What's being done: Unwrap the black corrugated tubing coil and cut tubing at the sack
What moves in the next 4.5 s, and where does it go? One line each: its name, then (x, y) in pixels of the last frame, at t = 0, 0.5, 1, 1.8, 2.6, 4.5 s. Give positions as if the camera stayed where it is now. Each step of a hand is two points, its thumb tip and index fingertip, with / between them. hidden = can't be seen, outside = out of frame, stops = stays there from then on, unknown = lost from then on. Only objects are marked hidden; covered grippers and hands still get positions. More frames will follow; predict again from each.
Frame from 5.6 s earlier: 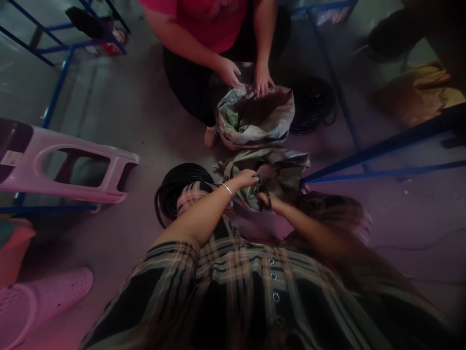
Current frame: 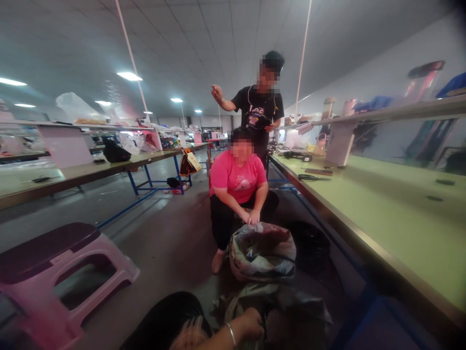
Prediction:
black-handled scissors: hidden hidden (276, 347) outside outside (284, 319)
black corrugated tubing: hidden hidden (262, 308) (265, 316) (263, 319) (264, 308)
left hand: (258, 340)/(257, 333) (259, 335)/(257, 332) (264, 314)/(262, 320) (266, 318)/(264, 322) (260, 322)/(260, 323) (260, 310)/(260, 299)

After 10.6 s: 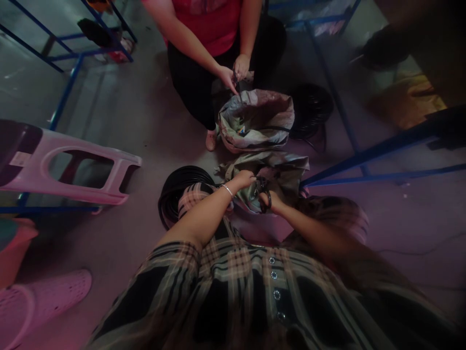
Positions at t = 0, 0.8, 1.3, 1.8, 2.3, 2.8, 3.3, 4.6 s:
left hand: (255, 179)/(253, 182) (254, 175)/(254, 177) (255, 177)/(255, 179) (248, 177)/(248, 177) (248, 174)/(246, 175) (251, 176)/(249, 178) stops

